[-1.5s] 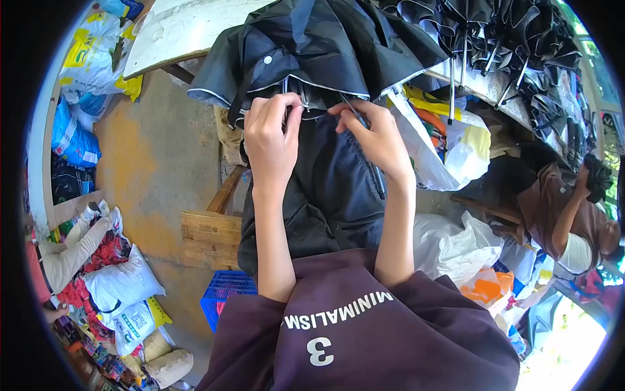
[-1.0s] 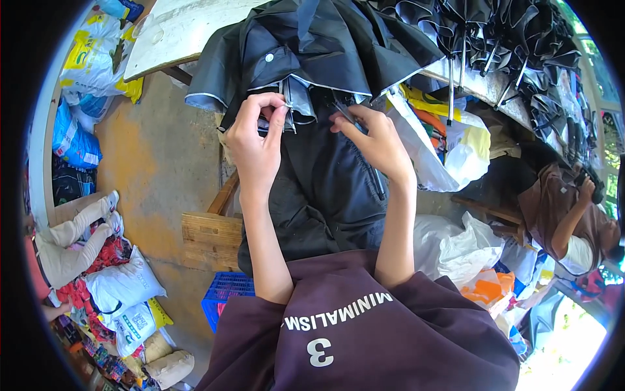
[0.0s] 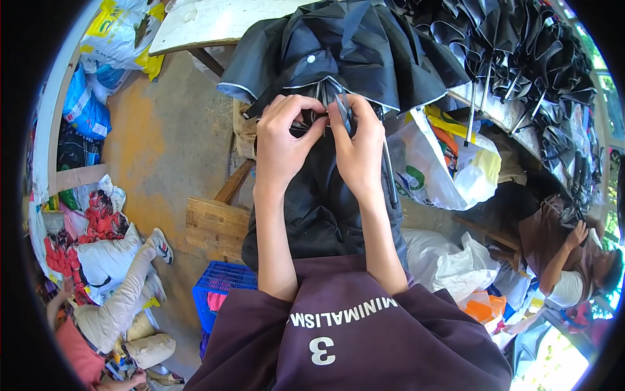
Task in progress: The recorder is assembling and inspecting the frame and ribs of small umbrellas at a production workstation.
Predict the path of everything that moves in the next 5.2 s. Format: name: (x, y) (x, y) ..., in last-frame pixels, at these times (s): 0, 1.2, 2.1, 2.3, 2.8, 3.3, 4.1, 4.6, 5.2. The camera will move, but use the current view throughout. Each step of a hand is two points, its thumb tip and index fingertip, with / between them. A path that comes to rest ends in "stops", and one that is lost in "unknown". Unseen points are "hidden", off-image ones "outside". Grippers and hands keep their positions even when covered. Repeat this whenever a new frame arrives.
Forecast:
black folding umbrella with silver lining: (342, 59) (338, 59) (333, 65) (333, 65) (329, 67) (325, 67) (321, 66) (307, 77) (320, 67)
blue-handled thread snips: (345, 114) (333, 120) (324, 133) (326, 135) (328, 126) (323, 118) (326, 126) (324, 127) hidden
left hand: (323, 118)/(321, 114) (315, 121)/(315, 113) (304, 134)/(299, 128) (305, 134)/(301, 127) (307, 134)/(303, 126) (307, 134)/(302, 128) (306, 133)/(300, 127) (325, 122)/(319, 117) (301, 133)/(299, 125)
right hand: (328, 111)/(333, 107) (331, 129)/(335, 123) (314, 140)/(321, 133) (313, 142)/(320, 135) (321, 135)/(325, 128) (319, 129)/(321, 121) (324, 137)/(325, 130) (317, 133)/(307, 118) (353, 158)/(344, 147)

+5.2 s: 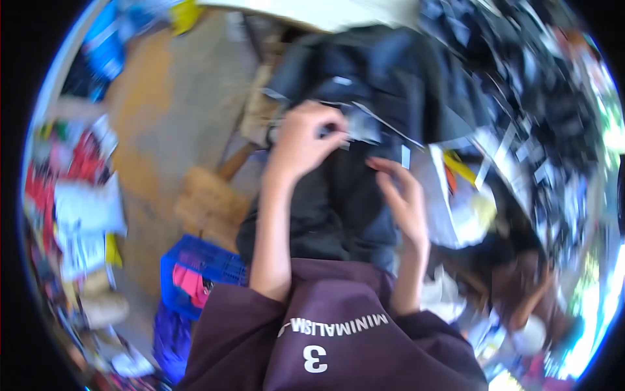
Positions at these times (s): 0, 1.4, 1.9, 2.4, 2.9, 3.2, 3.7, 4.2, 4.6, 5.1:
black folding umbrella with silver lining: (381, 83) (401, 94) (401, 94) (402, 95) (403, 97) (404, 100) (402, 94) (390, 92) stops
blue-handled thread snips: hidden (390, 178) (392, 177) (389, 176) (387, 173) (388, 172) (381, 156) (393, 155) (398, 154) (400, 153)
left hand: (341, 138)/(341, 130) (355, 134)/(368, 131) (356, 139)/(366, 135) (366, 137)/(365, 133) (360, 137)/(360, 133) (360, 138)/(360, 135) (364, 142)/(362, 139) (374, 138)/(369, 135) stops
right hand: (382, 178)/(376, 165) (382, 163)/(371, 149) (380, 164)/(372, 145) (375, 165)/(368, 147) (370, 164)/(365, 145) (375, 165)/(372, 150) (383, 165)/(389, 151) (389, 164)/(391, 148) stops

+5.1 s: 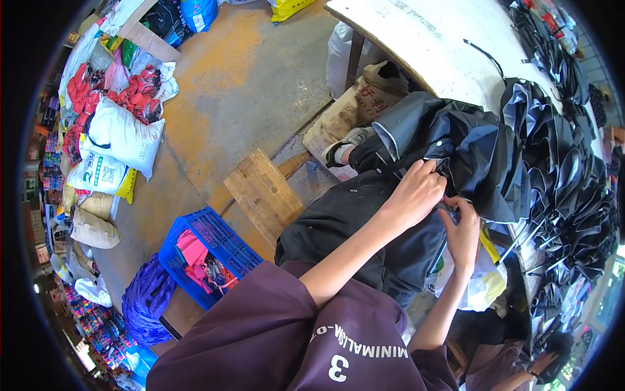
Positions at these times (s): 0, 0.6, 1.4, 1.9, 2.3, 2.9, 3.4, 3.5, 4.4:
black folding umbrella with silver lining: (464, 156) (465, 150) (465, 154) (465, 159) (470, 158) (462, 163) (473, 170) (450, 164) (605, 217)
blue-handled thread snips: (450, 210) (438, 205) (438, 206) hidden hidden hidden hidden hidden hidden
left hand: (439, 191)/(435, 189) (433, 193)/(432, 190) (432, 193)/(432, 189) (445, 197)/(441, 192) (439, 196)/(434, 195) (206, 243)/(212, 244) (234, 222)/(239, 225) (220, 217)/(222, 217) (383, 72)/(388, 69)
right hand: (442, 214)/(448, 204) (437, 211)/(442, 201) (434, 211)/(438, 203) (440, 246)/(452, 239) (446, 241)/(448, 239) (449, 238)/(452, 236) (450, 250)/(453, 245) (432, 247)/(440, 238) (577, 253)/(575, 256)

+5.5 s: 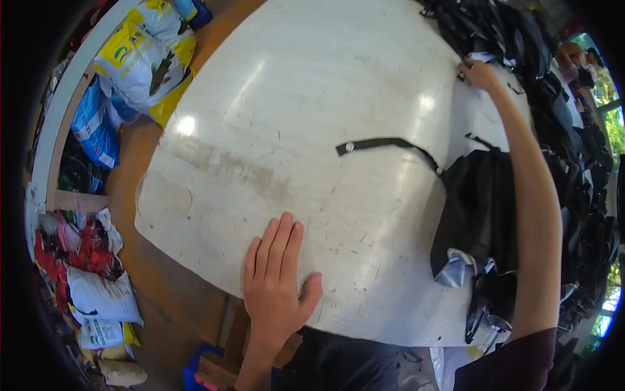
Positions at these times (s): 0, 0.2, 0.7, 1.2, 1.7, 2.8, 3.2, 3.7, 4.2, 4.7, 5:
black folding umbrella with silver lining: (478, 31) (456, 27) (404, 86) (364, 210) (317, 255) (353, 306) (356, 377) (361, 379) (380, 383) outside hidden
blue-handled thread snips: hidden hidden hidden hidden hidden (371, 297) (341, 375) (342, 369) (357, 354) outside outside
left hand: (313, 277)/(299, 228) (316, 272)/(298, 224) (333, 316)/(322, 294) outside outside outside (315, 366)/(308, 361) (321, 374)/(313, 375) outside outside outside
right hand: (455, 65)/(461, 62) (432, 62)/(446, 65) (352, 139)/(373, 131) (317, 259)/(336, 254) (426, 255)/(429, 239) (347, 301)/(360, 300) (323, 372)/(312, 362) (325, 364)/(316, 364) (339, 347)/(331, 352) outside outside

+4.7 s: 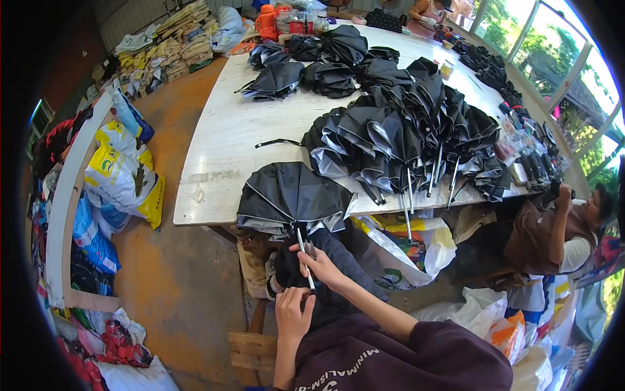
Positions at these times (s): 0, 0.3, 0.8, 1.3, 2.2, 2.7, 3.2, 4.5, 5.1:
black folding umbrella with silver lining: (294, 199) (276, 156) (269, 161) (290, 219) (298, 233) (297, 234) (297, 234) (296, 231) (295, 237)
blue-handled thread snips: (311, 252) (321, 237) (343, 228) (343, 264) (344, 280) (305, 273) (307, 272) (296, 274) (291, 271)
left hand: (310, 294)/(306, 296) (288, 304)/(289, 297) (289, 303)/(287, 298) (319, 256)/(322, 247) (291, 274)/(290, 273) unknown
right hand: (298, 253)/(289, 251) (308, 240)/(298, 229) (337, 233)/(332, 214) (341, 267)/(340, 255) (337, 281)/(335, 267) (305, 277)/(305, 272) (308, 276)/(310, 271) (297, 278)/(297, 268) (292, 273)/(292, 268)

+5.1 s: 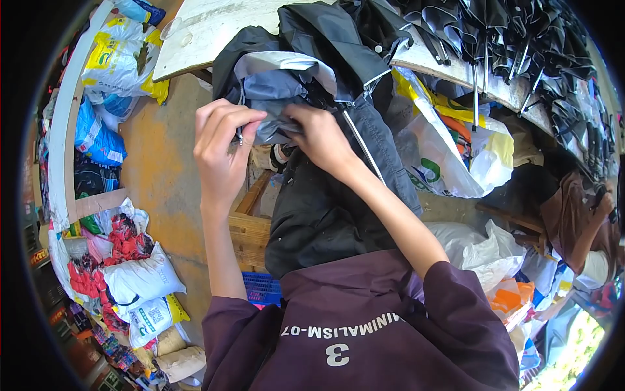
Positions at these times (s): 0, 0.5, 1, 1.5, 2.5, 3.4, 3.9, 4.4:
black folding umbrella with silver lining: (303, 68) (306, 70) (299, 76) (301, 72) (297, 79) (294, 83) (295, 84) (300, 87)
blue-handled thread snips: (291, 127) (333, 115) (317, 144) (300, 140) (304, 142) (298, 142) (298, 141) (349, 164)
left hand: (257, 126)/(262, 118) (289, 137)/(287, 135) (274, 138)/(273, 142) (275, 137)/(274, 145) (281, 142)/(279, 149) (283, 143)/(279, 151) (280, 147)/(277, 154) (278, 150)/(274, 155)
right hand: (292, 130)/(292, 123) (314, 113)/(312, 118) (309, 143)/(310, 134) (298, 147)/(298, 137) (300, 149)/(299, 144) (299, 152)/(296, 145) (302, 155)/(296, 144) (332, 169)/(323, 150)

